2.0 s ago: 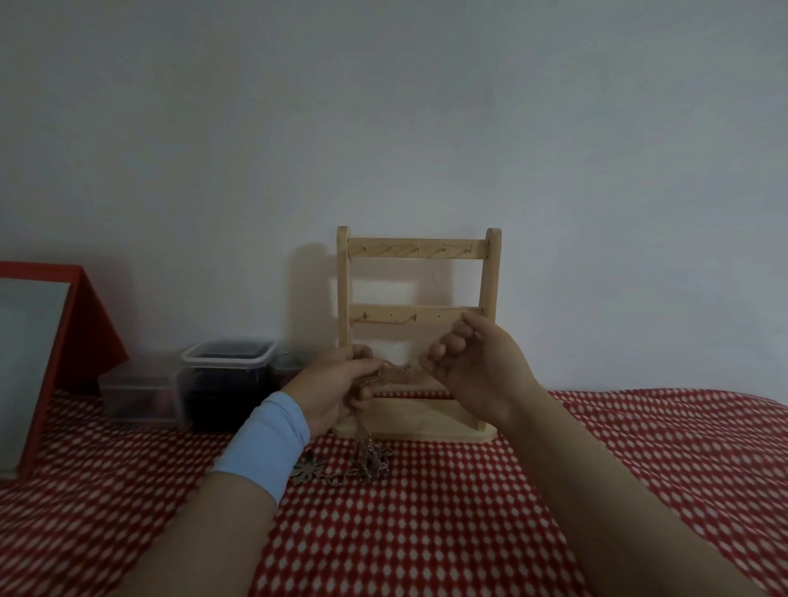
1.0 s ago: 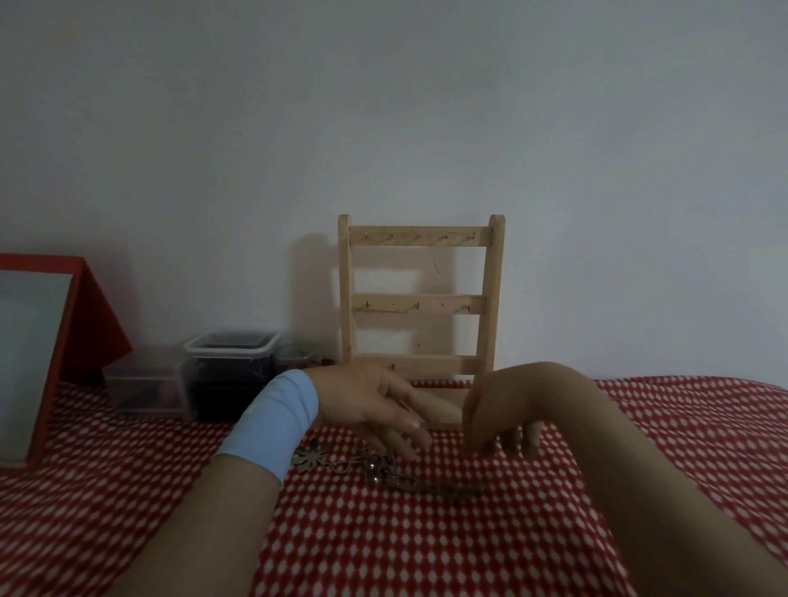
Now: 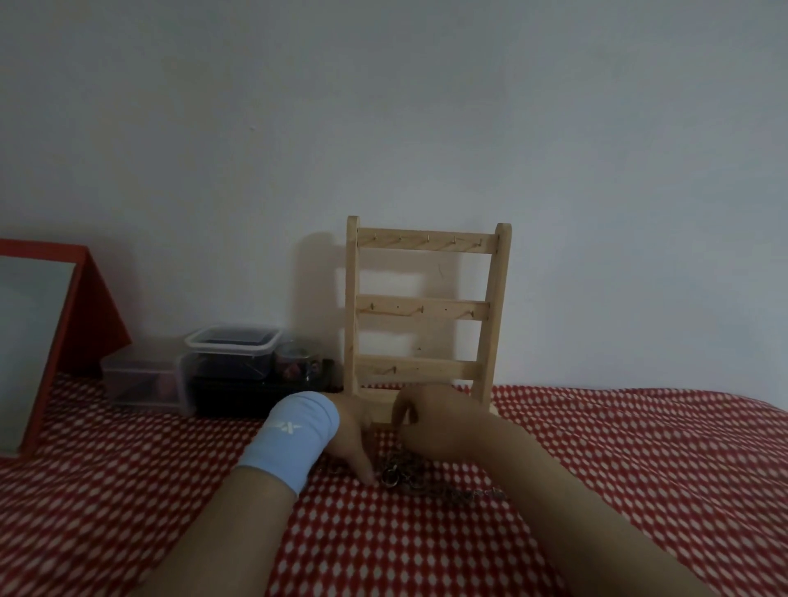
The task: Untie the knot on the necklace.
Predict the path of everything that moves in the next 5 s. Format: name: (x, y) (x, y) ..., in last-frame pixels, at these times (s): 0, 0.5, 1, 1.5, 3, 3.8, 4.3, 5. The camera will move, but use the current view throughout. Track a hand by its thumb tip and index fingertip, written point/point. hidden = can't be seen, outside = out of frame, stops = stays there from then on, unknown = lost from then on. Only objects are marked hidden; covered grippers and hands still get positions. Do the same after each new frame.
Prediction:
thin necklace with ring pendant: (399, 475) (465, 468) (399, 403) (393, 385) (414, 385) (402, 389) (417, 390) (408, 363)
left hand: (381, 478)/(368, 455) (380, 405)/(376, 406) (315, 315)/(331, 313) (392, 367)/(393, 359) (395, 342)/(400, 362) (400, 349)/(400, 366) (391, 358)/(390, 383) (393, 326)/(409, 340)
right hand: (398, 434)/(392, 421) (441, 438)/(415, 416) (399, 411)/(407, 439) (395, 390)/(383, 407) (406, 361)/(404, 368) (402, 369)/(401, 377) (430, 332)/(420, 354) (392, 389)/(383, 374)

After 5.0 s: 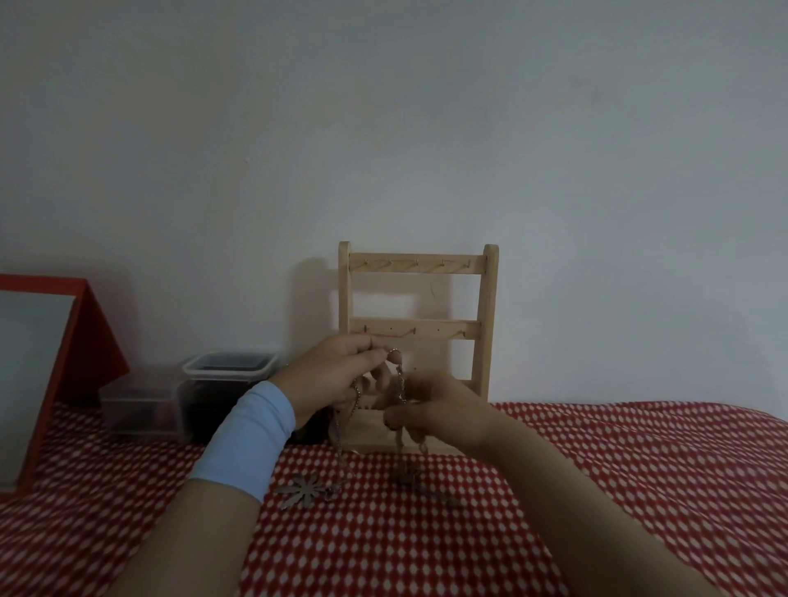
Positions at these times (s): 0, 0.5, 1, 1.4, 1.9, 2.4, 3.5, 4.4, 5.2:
thin necklace with ring pendant: (398, 388) (402, 392) (408, 407) (394, 407) (404, 424) (403, 408) (397, 413) (411, 420) (404, 398)
left hand: (384, 350)/(401, 363) (381, 352)/(391, 368) (406, 398)/(414, 370) (396, 366)/(390, 359) (402, 388)/(391, 376) (388, 384)/(390, 378) (408, 377)/(413, 402) (396, 380)/(400, 388) (386, 380)/(397, 388)
right hand: (385, 412)/(377, 397) (398, 388)/(428, 421) (395, 367)/(403, 389) (389, 369)/(389, 361) (389, 406)/(390, 415) (400, 380)/(386, 398) (406, 360)/(398, 390) (395, 380)/(404, 406) (410, 384)/(406, 386)

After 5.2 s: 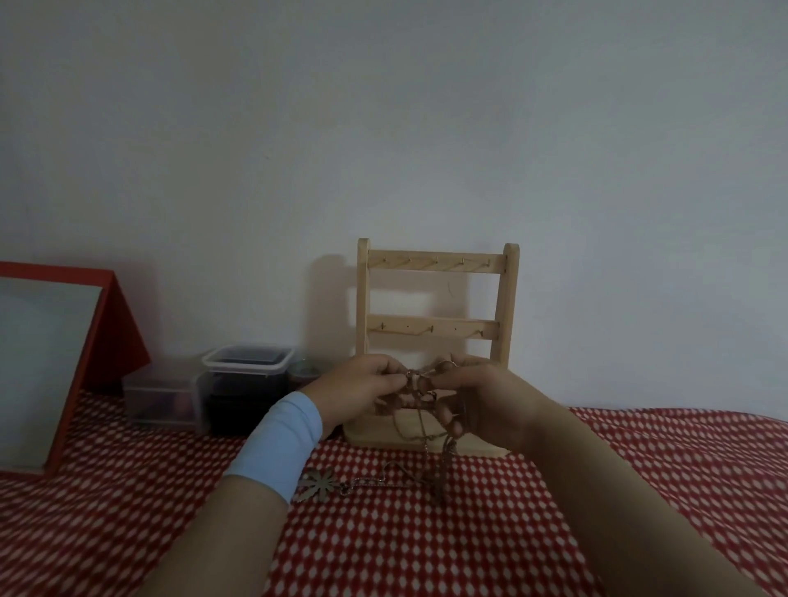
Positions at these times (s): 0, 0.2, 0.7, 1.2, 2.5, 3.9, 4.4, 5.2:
thin necklace with ring pendant: (421, 396) (423, 396) (422, 410) (424, 401) (432, 403) (397, 422) (457, 474) (436, 481)
left hand: (403, 377)/(413, 386) (408, 366)/(425, 379) (411, 365)/(410, 365) (417, 379)/(420, 372) (437, 375)/(436, 377) (375, 376)/(361, 394) (441, 480)/(435, 472) (435, 469)/(430, 458)
right hand: (427, 383)/(424, 384) (424, 368)/(421, 383) (424, 374)/(420, 386) (417, 387)/(413, 380) (429, 352)/(417, 390) (436, 420)/(432, 431) (433, 421)/(434, 429) (441, 499)/(440, 481)

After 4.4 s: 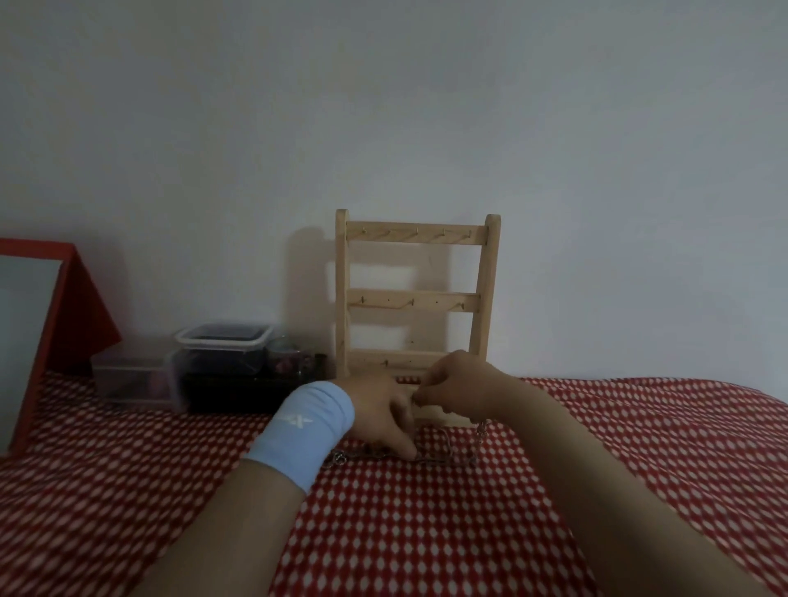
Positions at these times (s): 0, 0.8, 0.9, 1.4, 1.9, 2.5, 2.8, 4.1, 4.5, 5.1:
thin necklace with ring pendant: (437, 443) (417, 451) (417, 450) (474, 445) (485, 457) (403, 374) (393, 374) (398, 387) (402, 393) (414, 404)
silver chain with leaf pendant: (347, 457) (347, 457) (349, 454) (355, 444) (338, 450) (327, 447) (330, 450) (328, 459) stops
left hand: (421, 450)/(415, 442) (416, 438)/(411, 429) (414, 455)/(411, 445) (376, 403)/(372, 412) (391, 433)/(395, 434) (396, 383)/(390, 365) (399, 391)/(395, 355) (397, 372)/(401, 355) (402, 379)/(411, 383) (410, 371)/(415, 375)
right hand: (414, 393)/(415, 401) (422, 468)/(421, 451) (426, 469)/(425, 453) (427, 406)/(419, 411) (408, 428)/(406, 432) (410, 364)/(409, 379) (402, 370)/(406, 378) (412, 352)/(403, 375) (422, 345)/(419, 372) (418, 339)/(414, 373)

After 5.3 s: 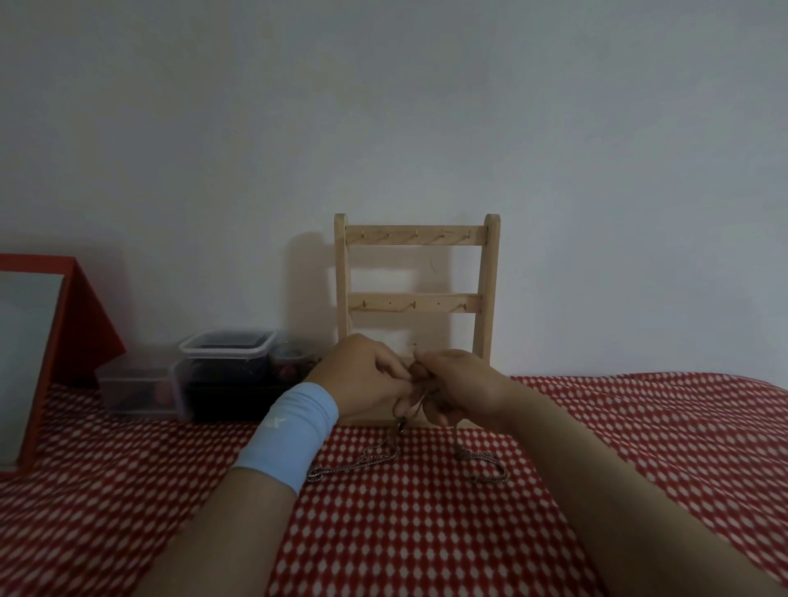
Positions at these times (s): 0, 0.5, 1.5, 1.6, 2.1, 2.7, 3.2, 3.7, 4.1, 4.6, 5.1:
thin necklace with ring pendant: (409, 416) (391, 382) (406, 350) (409, 351) (406, 367) (401, 366) (400, 360) (396, 380) (400, 372) (392, 370) (405, 366)
silver chain with leaf pendant: (335, 469) (314, 469) (315, 463) (311, 463) (299, 467) stops
left hand: (412, 388)/(414, 394) (357, 312)/(365, 318) (377, 367)/(382, 362) (372, 369)/(367, 384) (346, 405)/(351, 399) (394, 363)/(405, 358) (393, 353)/(398, 355) (390, 341)/(394, 350) (395, 354)/(404, 352) (385, 348)/(394, 362) (407, 353)/(398, 364)
right hand: (416, 346)/(404, 383) (417, 353)/(411, 371) (421, 334)/(414, 349) (413, 342)/(422, 365) (410, 366)/(406, 391) (413, 365)/(401, 361) (408, 351)/(408, 365) (400, 362)/(397, 376) (405, 353)/(396, 375) (400, 354)/(393, 372) (423, 351)/(420, 357)

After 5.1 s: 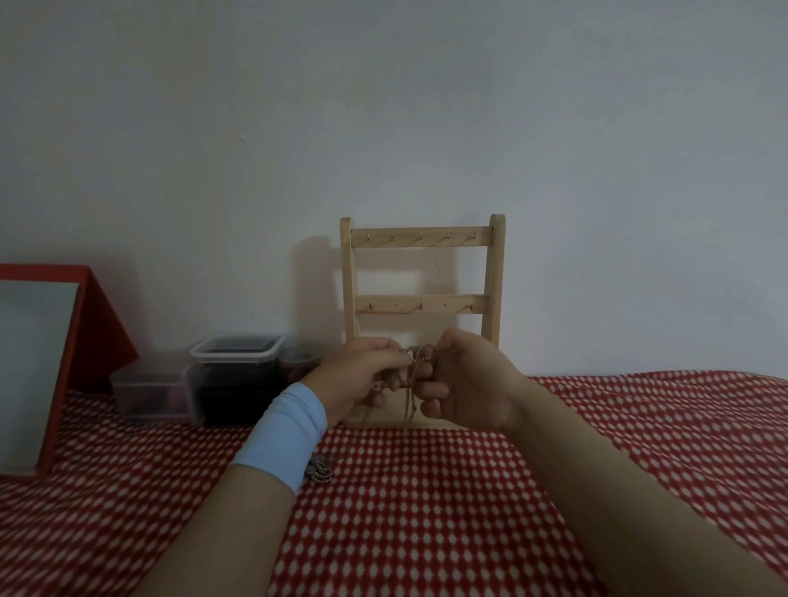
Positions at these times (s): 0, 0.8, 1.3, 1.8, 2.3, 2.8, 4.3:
thin necklace with ring pendant: (412, 368) (401, 346) (399, 349) (403, 355) (420, 371) (416, 377) (405, 381)
left hand: (414, 355)/(405, 366) (363, 306)/(368, 321) (359, 297)/(383, 300) (364, 313)/(379, 291) (409, 379)/(412, 379) (415, 375)/(419, 386) (405, 368)/(409, 361)
right hand: (430, 353)/(427, 359) (434, 355)/(455, 357) (436, 345)/(456, 358) (428, 397)/(434, 367) (421, 369)/(431, 344) (438, 329)/(439, 333) (412, 356)/(405, 372)

